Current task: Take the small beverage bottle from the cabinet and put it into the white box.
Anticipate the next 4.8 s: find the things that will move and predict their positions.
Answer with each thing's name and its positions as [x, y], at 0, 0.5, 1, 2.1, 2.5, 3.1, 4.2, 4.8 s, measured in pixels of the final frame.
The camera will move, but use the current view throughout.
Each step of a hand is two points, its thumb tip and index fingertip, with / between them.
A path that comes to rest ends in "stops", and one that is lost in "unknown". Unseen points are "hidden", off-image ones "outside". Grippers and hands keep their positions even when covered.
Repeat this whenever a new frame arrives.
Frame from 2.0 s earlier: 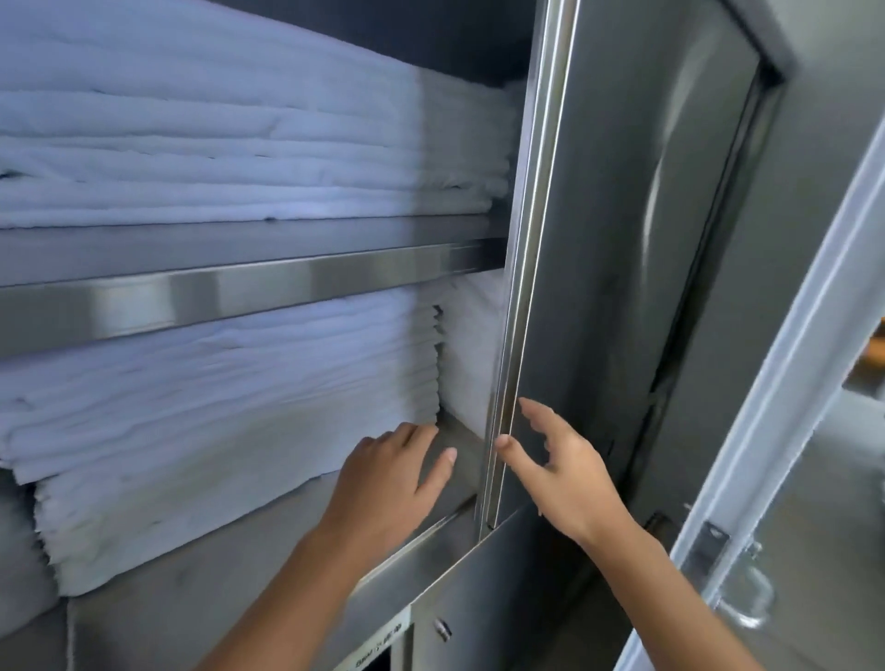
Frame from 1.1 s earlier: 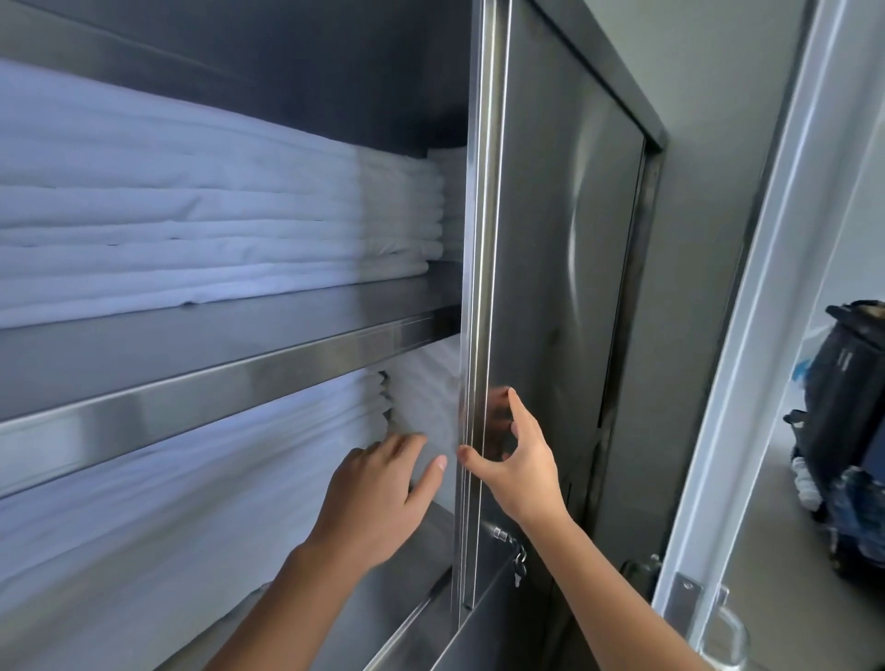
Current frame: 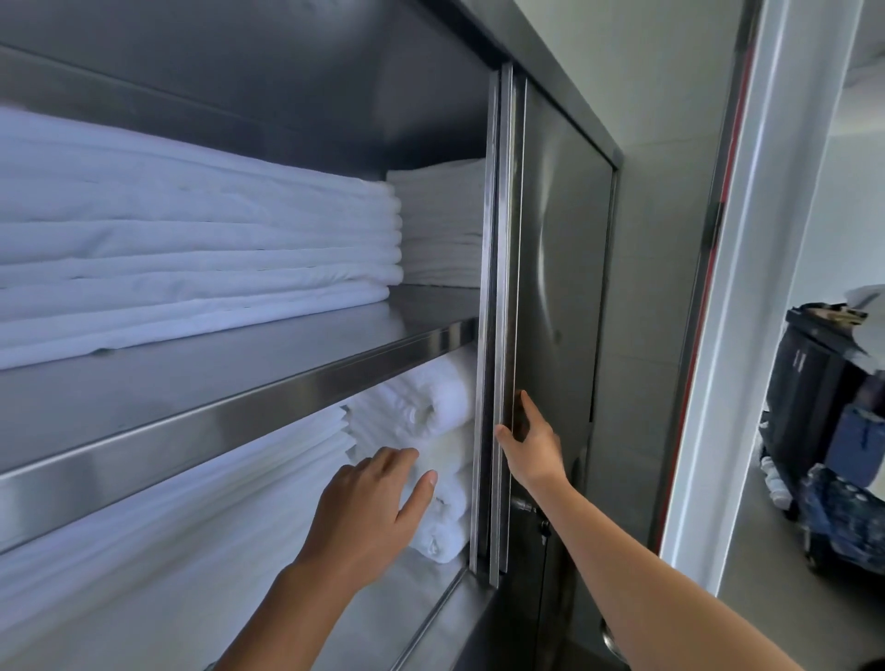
tall steel sliding door with keys: [556, 332] [559, 325] [555, 314] [547, 322] [522, 336] [438, 361] [242, 427] outside
left hand: [429, 475]/[419, 455] [436, 475]/[426, 454] [423, 500]/[412, 483] [439, 553]/[417, 540] [386, 614]/[359, 592] outside unknown
right hand: [499, 424]/[526, 389] [502, 424]/[527, 390] [503, 432]/[522, 401] [473, 481]/[476, 462] [428, 537]/[428, 515] outside/[288, 653] unknown

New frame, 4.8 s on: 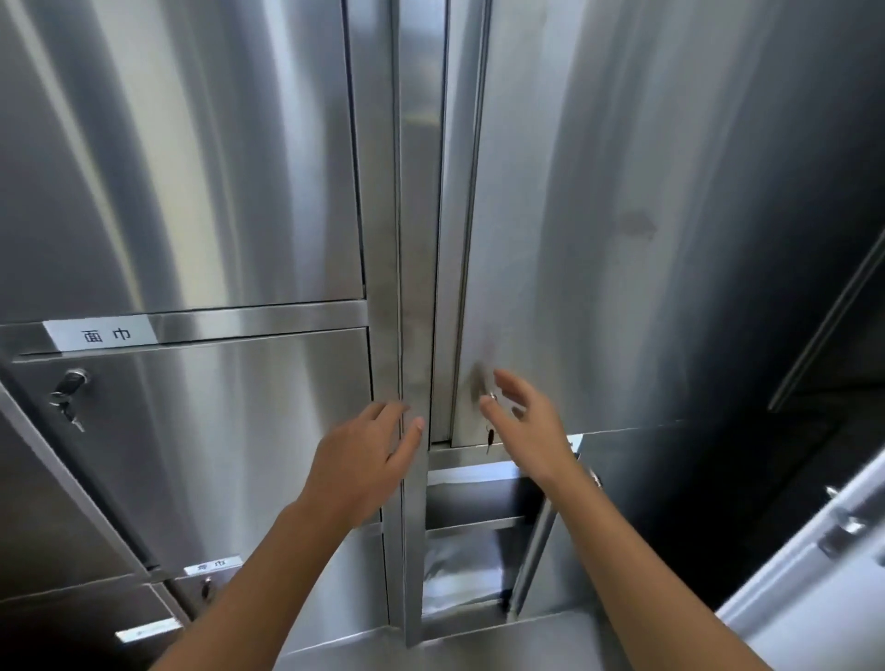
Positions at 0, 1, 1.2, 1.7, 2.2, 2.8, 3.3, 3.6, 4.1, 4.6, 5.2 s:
short steel sliding door with lock: [636, 512] [636, 512] [636, 512] [636, 512] [636, 512] [621, 542] [630, 539] [642, 534] [704, 523] [717, 517] [704, 513]
left hand: [417, 418]/[411, 410] [488, 544]/[475, 533] [487, 574]/[475, 565] [484, 579]/[477, 569] [477, 568]/[470, 552] [515, 551]/[508, 531] [530, 555]/[521, 540] [539, 556]/[532, 538] [552, 553]/[544, 538] [566, 551]/[558, 532] [559, 548]/[553, 530]
right hand: [481, 399]/[493, 371] [524, 550]/[529, 532] [510, 577]/[517, 561] [500, 569]/[506, 551] [500, 569]/[511, 539] [533, 538]/[574, 520] [532, 537]/[580, 519] [553, 533]/[600, 517] [618, 521]/[664, 507] [635, 519]/[679, 504] [619, 507]/[642, 499]

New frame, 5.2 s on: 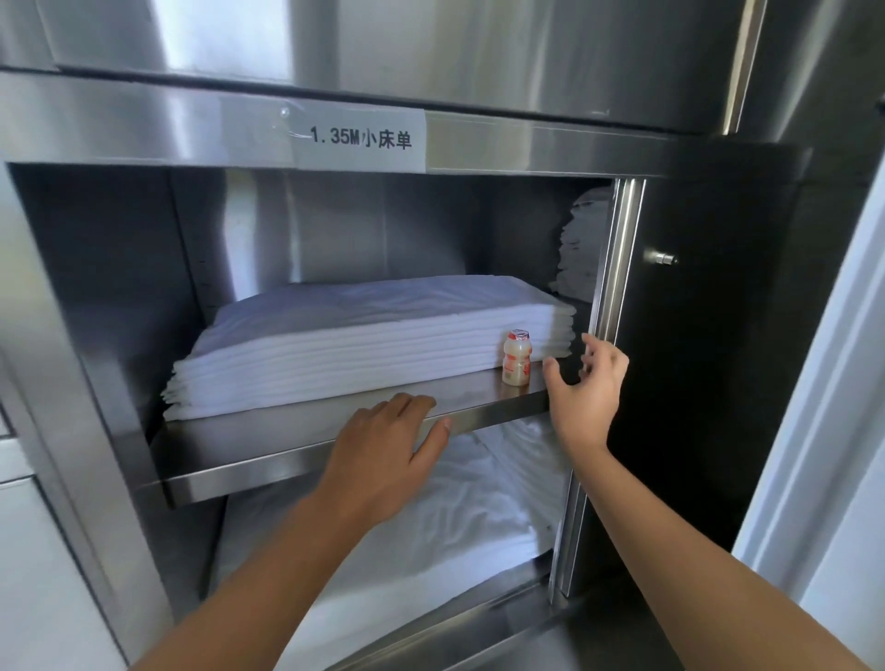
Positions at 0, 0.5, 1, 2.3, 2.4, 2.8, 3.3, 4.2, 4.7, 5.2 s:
small beverage bottle with red cap: [516, 358] [517, 356] [475, 365] [286, 8] outside outside hidden hidden hidden hidden
left hand: [442, 419]/[434, 406] [435, 418]/[430, 407] [385, 424]/[382, 414] outside/[128, 48] outside outside unknown
right hand: [548, 361]/[580, 338] [500, 372]/[523, 355] [460, 377]/[476, 367] [242, 23]/[292, 27] outside outside unknown

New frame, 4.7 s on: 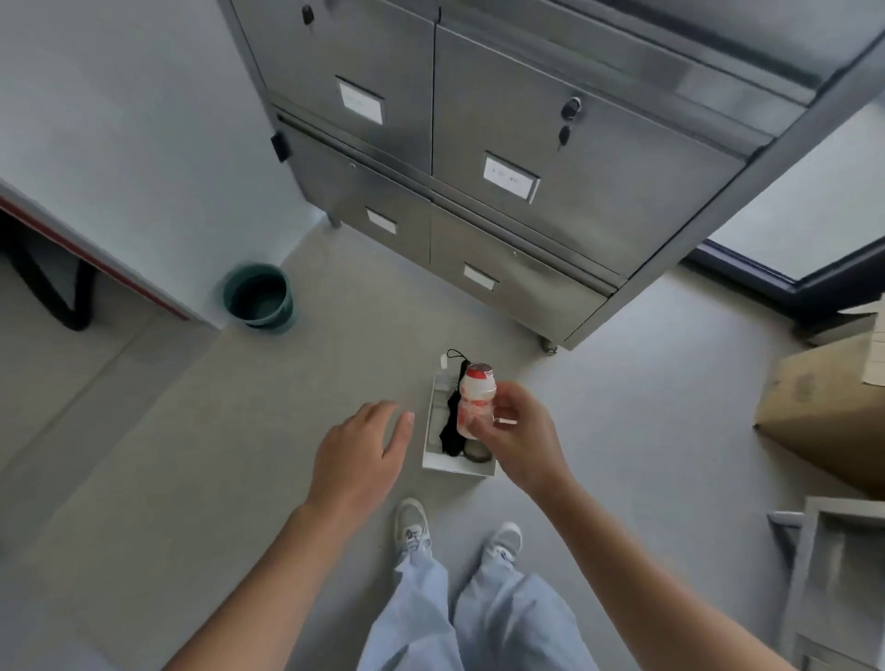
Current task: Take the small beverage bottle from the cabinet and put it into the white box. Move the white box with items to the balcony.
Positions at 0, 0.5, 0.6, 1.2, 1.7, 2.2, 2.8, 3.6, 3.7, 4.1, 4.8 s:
small beverage bottle with red cap: [476, 400] [443, 401] [446, 412] [433, 452] stops
left hand: [406, 415]/[400, 413] [409, 412]/[403, 419] [412, 421]/[408, 427] [414, 435]/[407, 442] [411, 437]/[406, 442] [420, 397]/[410, 404] [520, 199]/[488, 205] [555, 120]/[500, 125] [523, 169]/[473, 167] [457, 300]/[431, 299] [442, 366]/[434, 372]
right hand: [466, 416]/[474, 397] [437, 410]/[442, 403] [440, 418]/[445, 412] [428, 453]/[433, 453] [434, 457]/[437, 456] [444, 413]/[449, 411] [590, 204]/[604, 182] [654, 117]/[659, 82] [616, 163]/[621, 128] [545, 285]/[554, 266] [499, 375]/[507, 375]

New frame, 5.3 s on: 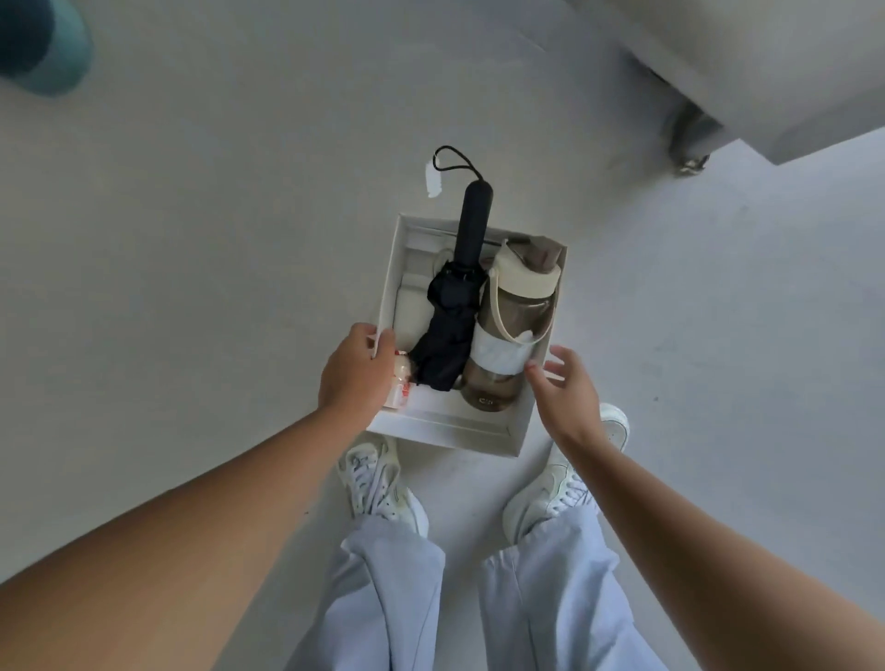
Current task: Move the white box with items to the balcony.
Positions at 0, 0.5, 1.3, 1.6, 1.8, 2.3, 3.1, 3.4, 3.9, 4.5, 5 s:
small beverage bottle with red cap: [398, 380] [398, 380] [403, 396] [392, 425] [345, 469] hidden hidden hidden hidden hidden hidden
brown water bottle with cream lid: [507, 329] [507, 329] [515, 329] [530, 337] [595, 327] hidden hidden hidden hidden hidden hidden
left hand: [386, 327]/[379, 330] [379, 343]/[387, 350] [373, 358]/[374, 337] [346, 381]/[347, 353] [235, 407]/[247, 359] unknown
right hand: [529, 360]/[550, 349] [529, 369]/[534, 358] [551, 366]/[544, 348] [580, 385]/[563, 358] [692, 416]/[666, 354] unknown

